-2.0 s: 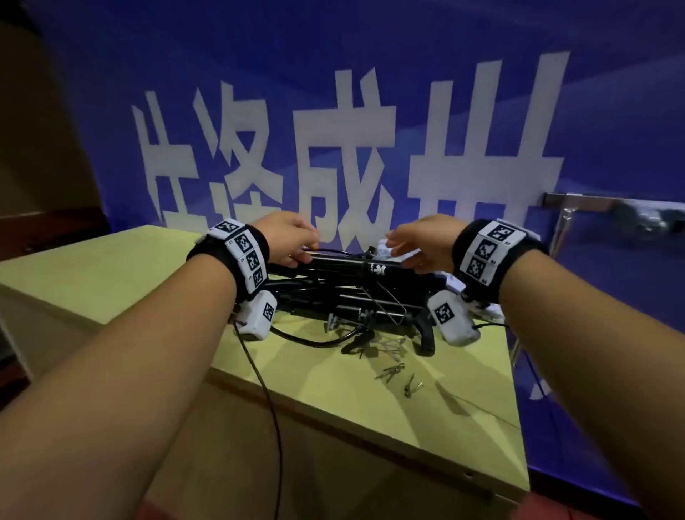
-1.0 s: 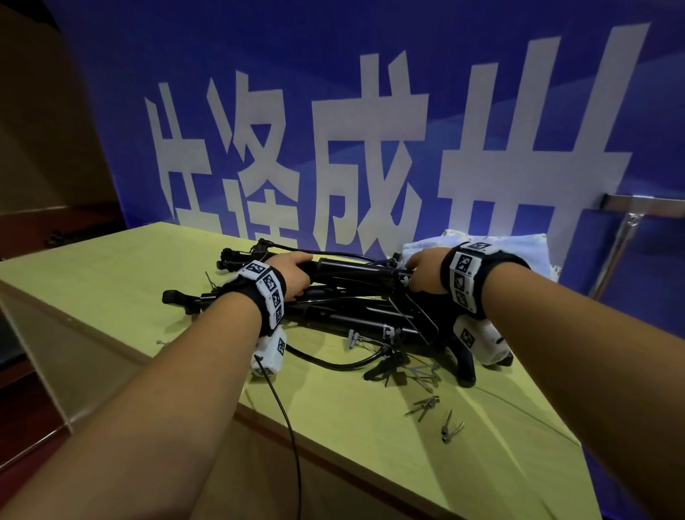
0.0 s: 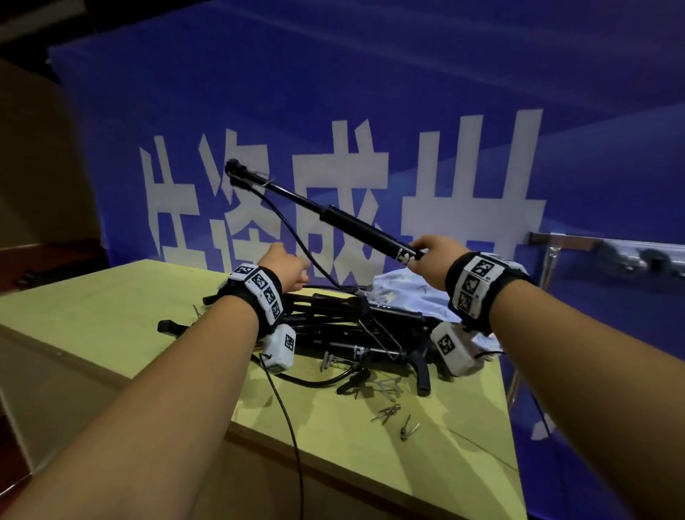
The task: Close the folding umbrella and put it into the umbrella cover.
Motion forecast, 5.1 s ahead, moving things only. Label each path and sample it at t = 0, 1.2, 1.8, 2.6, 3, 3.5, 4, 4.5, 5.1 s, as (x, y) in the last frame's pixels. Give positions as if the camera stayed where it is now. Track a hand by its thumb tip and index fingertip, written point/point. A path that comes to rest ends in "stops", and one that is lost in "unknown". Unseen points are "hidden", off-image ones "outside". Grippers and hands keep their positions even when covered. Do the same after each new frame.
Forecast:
black hand air pump with hose: (359, 228) (604, 280) (635, 361) (624, 421) (613, 438) (617, 456) (633, 469) (615, 441) (619, 401)
left hand: (308, 262)/(298, 254) (578, 281)/(590, 277) (627, 391)/(643, 396) (608, 420)/(613, 421) (606, 380)/(572, 319) (627, 374)/(585, 344) (633, 416)/(616, 380) (625, 397)/(591, 350) (595, 445)/(598, 444)
right hand: (412, 257)/(408, 255) (633, 347)/(625, 368) (636, 394)/(623, 402) (609, 439)/(609, 430) (605, 467)/(606, 463) (600, 466)/(600, 452) (611, 449)/(612, 433) (598, 465)/(598, 455) (611, 446)/(609, 424)

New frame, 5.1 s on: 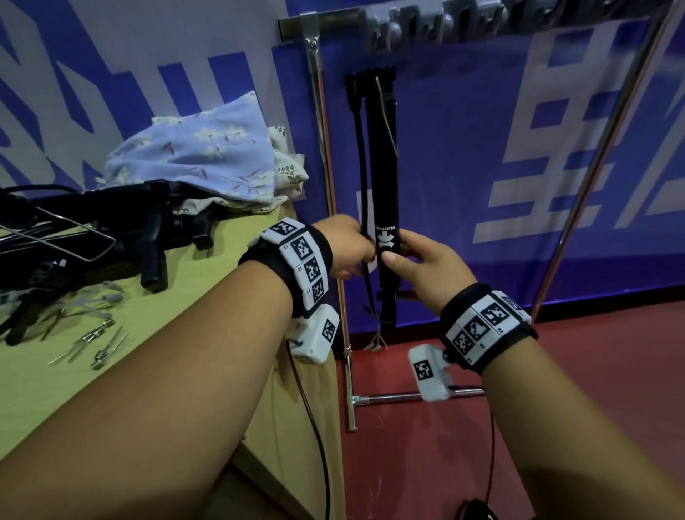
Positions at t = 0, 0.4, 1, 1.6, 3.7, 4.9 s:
black hand air pump with hose: (385, 204) (396, 185) (408, 184) (403, 180) (385, 301) (406, 330)
left hand: (368, 260)/(374, 257) (380, 276)/(372, 277) (375, 276)/(369, 274) (372, 275)/(374, 267) (368, 245)/(379, 251) (365, 230)/(379, 230)
right hand: (384, 253)/(378, 233) (386, 237)/(384, 213) (395, 233)/(392, 213) (396, 229)/(391, 216) (375, 242)/(368, 223) (398, 218)/(383, 234)

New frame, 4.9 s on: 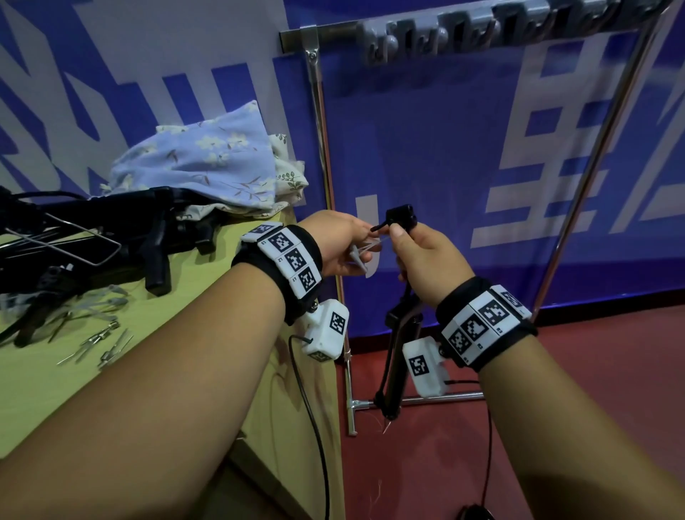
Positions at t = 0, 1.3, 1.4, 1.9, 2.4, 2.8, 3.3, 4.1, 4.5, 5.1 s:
black hand air pump with hose: (404, 332) (259, 385) (244, 413) (249, 412) (257, 421) (256, 432) (256, 440) (257, 440) (257, 438) (306, 377)
metal inflation needle: hidden hidden hidden hidden hidden hidden hidden hidden (77, 243) (189, 136)
left hand: (363, 235)/(376, 235) (84, 194)/(106, 204) (45, 220)/(70, 231) (94, 335)/(86, 339) (130, 344)/(103, 344) (126, 340)/(103, 343) (101, 281)/(85, 307) (102, 322)/(55, 335) (69, 251)/(62, 242) (203, 152)/(203, 146)
right hand: (395, 223)/(381, 239) (113, 139)/(145, 177) (78, 149)/(111, 190) (23, 193)/(59, 233) (39, 193)/(77, 230) (66, 191)/(92, 229) (89, 187)/(111, 216) (101, 191)/(129, 220) (110, 181)/(137, 215) (258, 136)/(252, 155)

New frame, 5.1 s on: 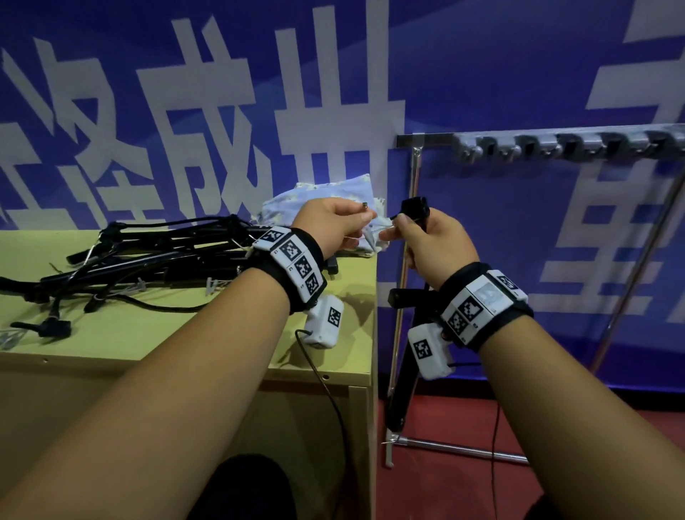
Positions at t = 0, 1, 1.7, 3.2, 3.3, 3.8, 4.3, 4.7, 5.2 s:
black hand air pump with hose: (410, 359) (478, 332) (474, 341) (463, 346) (465, 343) (451, 339) (470, 347) (467, 342) (466, 328)
metal inflation needle: (364, 207) (454, 253) (453, 271) hidden hidden hidden hidden hidden hidden
left hand: (371, 216)/(368, 212) (455, 255)/(458, 250) (454, 260)/(457, 269) (470, 267)/(470, 260) (465, 259)/(466, 255) (453, 239)/(455, 235) (441, 234)/(444, 236) (442, 224)/(439, 237) (433, 235)/(423, 226)
right hand: (407, 213)/(398, 222) (490, 260)/(478, 271) (483, 271)/(478, 278) (475, 289)/(473, 275) (492, 299)/(486, 276) (455, 320)/(455, 308) (451, 302)/(449, 302) (459, 289)/(461, 298) (457, 272)/(458, 278)

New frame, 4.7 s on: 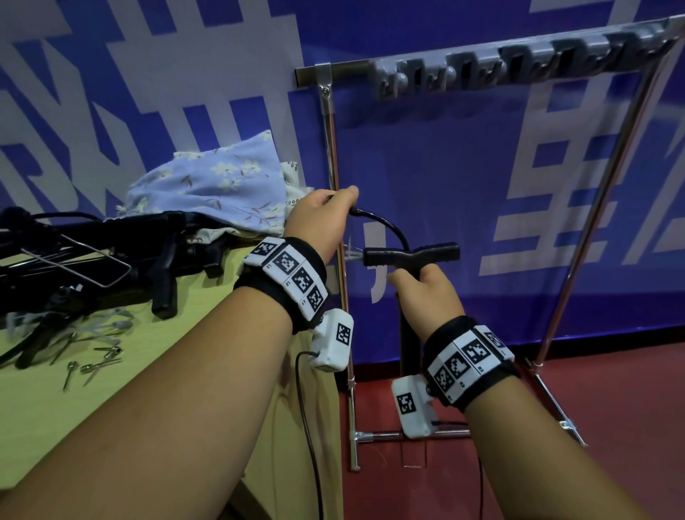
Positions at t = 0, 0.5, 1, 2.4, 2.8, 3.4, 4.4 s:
black hand air pump with hose: (410, 343) (407, 325) (391, 307) (349, 295) (328, 272) (398, 244) (361, 278)
light blue floral drawstring cover: (212, 187) (212, 187) (212, 187) (239, 152) (289, 64) outside (438, 154)
left hand: (357, 184)/(358, 203) (349, 201)/(337, 190) (326, 131)/(326, 157) (222, 157)/(246, 116) (219, 4)/outside outside (286, 4)/(334, 9)
right hand: (394, 271)/(398, 283) (386, 250)/(390, 257) (354, 228)/(368, 222) (319, 219)/(334, 213) (305, 176)/(321, 177) (376, 113)/(386, 129) (361, 184)/(353, 184)

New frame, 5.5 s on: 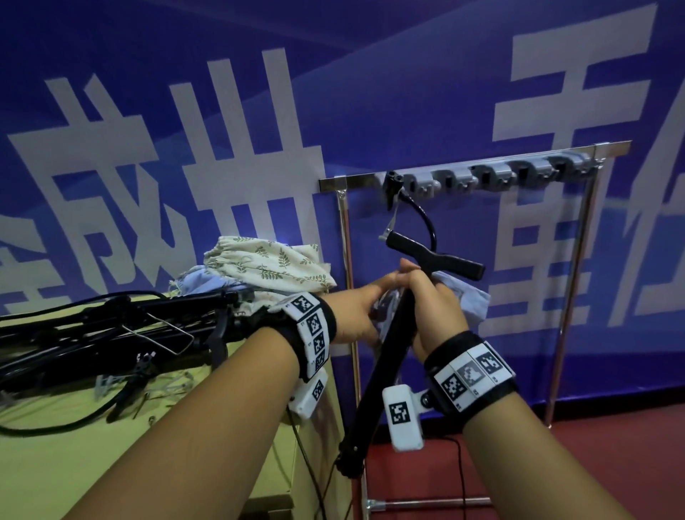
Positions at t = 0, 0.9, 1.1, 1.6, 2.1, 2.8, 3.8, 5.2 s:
black hand air pump with hose: (390, 359) (426, 370) (433, 379) (417, 390) (432, 386) (414, 396) (423, 393) (428, 399)
light blue floral drawstring cover: (449, 298) (405, 355) (405, 360) (393, 365) (398, 375) (392, 352) (393, 353) (388, 367)
left hand: (382, 353)/(412, 274) (395, 300)/(400, 302) (395, 309)/(397, 311) (385, 324)/(394, 315) (392, 315)/(392, 310) (377, 302)/(389, 308) (375, 324)/(379, 310) (377, 318)/(380, 319)
right hand: (400, 274)/(394, 264) (420, 306)/(416, 294) (423, 314)/(421, 311) (407, 321)/(405, 324) (414, 325)/(416, 327) (402, 331)/(401, 331) (415, 328)/(403, 338) (401, 335)/(396, 310)

